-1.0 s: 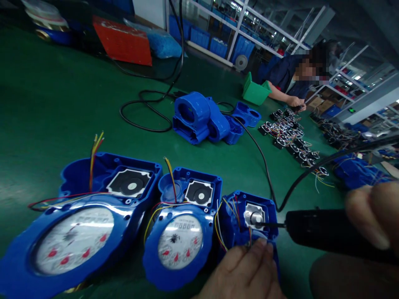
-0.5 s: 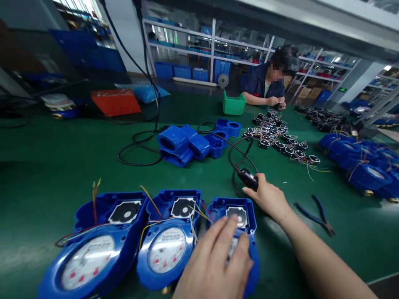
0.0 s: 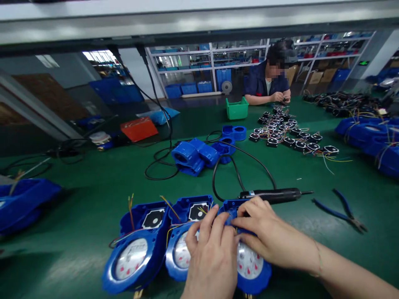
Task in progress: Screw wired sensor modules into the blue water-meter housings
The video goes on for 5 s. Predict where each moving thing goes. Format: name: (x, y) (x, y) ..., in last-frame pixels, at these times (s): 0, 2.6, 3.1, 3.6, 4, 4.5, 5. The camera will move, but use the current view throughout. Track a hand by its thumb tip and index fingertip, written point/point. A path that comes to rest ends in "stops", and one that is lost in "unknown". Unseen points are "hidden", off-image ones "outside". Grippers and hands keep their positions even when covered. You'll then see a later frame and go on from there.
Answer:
blue water meter: (248, 248) (382, 213) outside outside outside outside outside
right hand: (244, 235)/(234, 232) outside/(398, 212) outside outside outside outside outside

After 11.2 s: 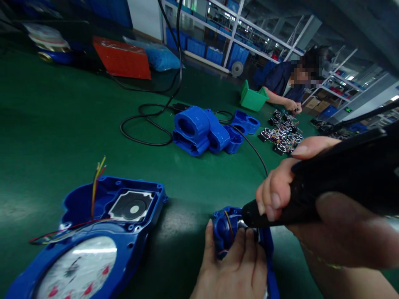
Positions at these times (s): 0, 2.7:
black electric screwdriver: (327, 184) (359, 227)
left hand: (262, 269)/(261, 248) (277, 296)/(265, 261)

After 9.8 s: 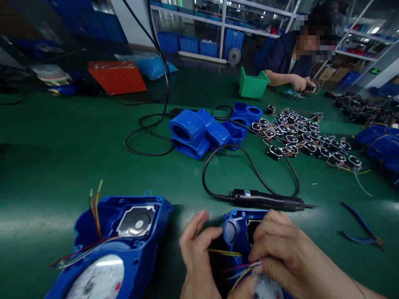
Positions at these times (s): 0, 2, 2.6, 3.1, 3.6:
blue water meter: (249, 257) outside (398, 171) hidden hidden
blue water meter: (109, 253) hidden hidden (115, 275) (135, 267)
left hand: (243, 271)/(220, 237) outside/(369, 201) outside/(357, 195) outside/(80, 298) outside/(97, 249)

